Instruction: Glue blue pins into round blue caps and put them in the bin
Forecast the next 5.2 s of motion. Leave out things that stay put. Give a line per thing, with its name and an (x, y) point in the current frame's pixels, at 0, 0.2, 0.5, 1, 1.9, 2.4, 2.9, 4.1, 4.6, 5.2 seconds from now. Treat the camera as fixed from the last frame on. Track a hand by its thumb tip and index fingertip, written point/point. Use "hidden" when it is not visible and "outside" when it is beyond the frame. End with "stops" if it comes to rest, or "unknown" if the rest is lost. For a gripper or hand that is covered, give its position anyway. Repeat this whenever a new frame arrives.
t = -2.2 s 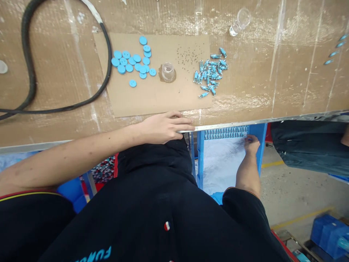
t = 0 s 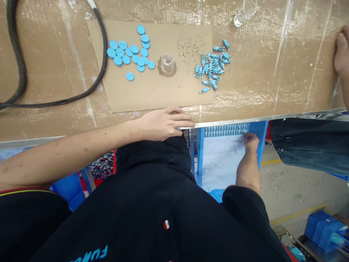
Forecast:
blue pin: hidden hidden hidden hidden outside (183, 27) (177, 45) (173, 44) (175, 43) (172, 51)
left hand: (173, 131)/(177, 136) (173, 130)/(177, 136) (173, 130)/(177, 135) (179, 135)/(178, 137) (132, 76)/(140, 80) (139, 78)/(141, 79) (137, 76)/(141, 82) (137, 77)/(142, 83) (119, 64)/(136, 75) (134, 78)/(139, 77)

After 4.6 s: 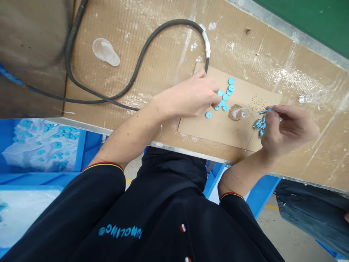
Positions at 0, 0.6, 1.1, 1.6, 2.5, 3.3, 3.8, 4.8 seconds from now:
blue pin: (266, 111) (256, 111) (254, 111) (253, 111) (253, 112) (257, 112) (274, 130) (222, 128)
left hand: (205, 100)/(209, 109) (207, 110)/(207, 108) (207, 105)/(204, 112) (209, 107)/(201, 113) (208, 107)/(202, 112) (207, 106)/(203, 111) (210, 107)/(211, 111) (208, 110)/(207, 114)
right hand: (269, 112)/(270, 108) (257, 112)/(257, 112) (255, 113)/(254, 114) (255, 112)/(254, 114) (254, 112)/(254, 114) (259, 113)/(257, 112) (274, 133)/(282, 135) (225, 128)/(229, 131)

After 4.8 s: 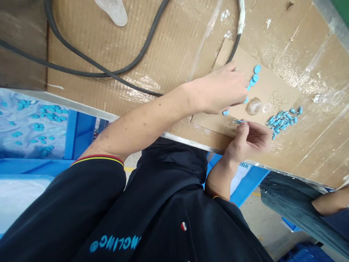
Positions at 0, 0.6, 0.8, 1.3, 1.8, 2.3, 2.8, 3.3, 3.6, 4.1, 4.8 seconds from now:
blue pin: (240, 122) (231, 112) (231, 112) (230, 112) (230, 111) (244, 118) (280, 136) (277, 139) (283, 148) (272, 143) (276, 141)
round blue cap: (226, 113) (226, 113) (226, 113) (226, 113) (226, 113) (237, 115) (281, 126) (289, 129) (299, 139) (287, 137) (285, 134)
left hand: (226, 101)/(222, 105) (226, 96)/(223, 105) (227, 94)/(225, 103) (226, 95)/(225, 104) (224, 92)/(223, 102) (229, 91)/(228, 103) (269, 129)/(262, 130) (282, 128)/(275, 133) (287, 141)/(287, 144) (280, 141)/(271, 141) (286, 144)/(262, 139)
right hand: (245, 123)/(247, 126) (237, 112)/(239, 114) (237, 111)/(238, 114) (235, 111)/(236, 115) (232, 113)/(231, 116) (242, 121)/(244, 123) (264, 140)/(277, 148) (255, 142)/(282, 156) (278, 141)/outside (275, 137)/(314, 145) (275, 133)/(313, 141)

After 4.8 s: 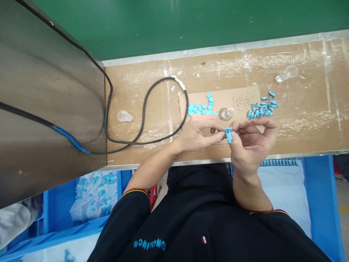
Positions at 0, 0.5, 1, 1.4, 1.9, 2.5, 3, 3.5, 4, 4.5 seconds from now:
blue pin: (229, 136) (226, 128) (225, 124) (227, 127) (232, 135) (231, 145) (230, 148) (231, 148) (235, 135) (233, 135)
round blue cap: (228, 130) (227, 130) (225, 131) (227, 136) (231, 143) (229, 153) (228, 156) (229, 157) (231, 145) (229, 143)
left hand: (232, 136)/(225, 138) (232, 138)/(222, 136) (229, 147)/(222, 136) (232, 148)/(218, 141) (231, 154)/(241, 130) (230, 167)/(238, 145) (227, 176)/(239, 153) (229, 175)/(235, 149) (238, 156)/(233, 141) (232, 148)/(225, 144)
right hand: (225, 132)/(248, 126) (225, 134)/(239, 118) (225, 133)/(225, 130) (224, 136)/(226, 135) (224, 143)/(240, 148) (222, 150)/(236, 163) (221, 152)/(237, 165) (218, 154)/(238, 161) (222, 146)/(246, 151) (225, 145)/(247, 149)

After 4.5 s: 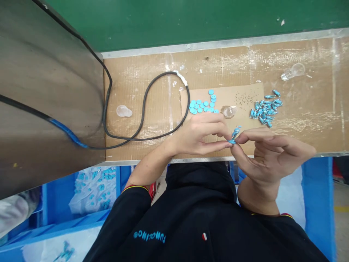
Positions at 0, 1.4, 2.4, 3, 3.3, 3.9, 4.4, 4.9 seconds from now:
blue pin: (236, 133) (238, 137) (237, 139) (236, 138) (236, 141) (240, 138) (241, 139) (323, 160)
round blue cap: (232, 142) (236, 147) (235, 149) (234, 149) (235, 151) (236, 149) (237, 149) (315, 166)
left hand: (234, 147)/(227, 142) (239, 155)/(229, 146) (238, 157)/(229, 149) (238, 159)/(228, 148) (237, 162)/(230, 151) (237, 161)/(232, 151) (238, 158)/(233, 151) (238, 157)/(235, 155)
right hand: (227, 143)/(251, 148) (231, 143)/(259, 168) (234, 144)/(265, 173) (236, 142)/(263, 174) (233, 145)/(244, 156) (226, 144)/(235, 150) (223, 143)/(235, 145) (312, 161)/(312, 165)

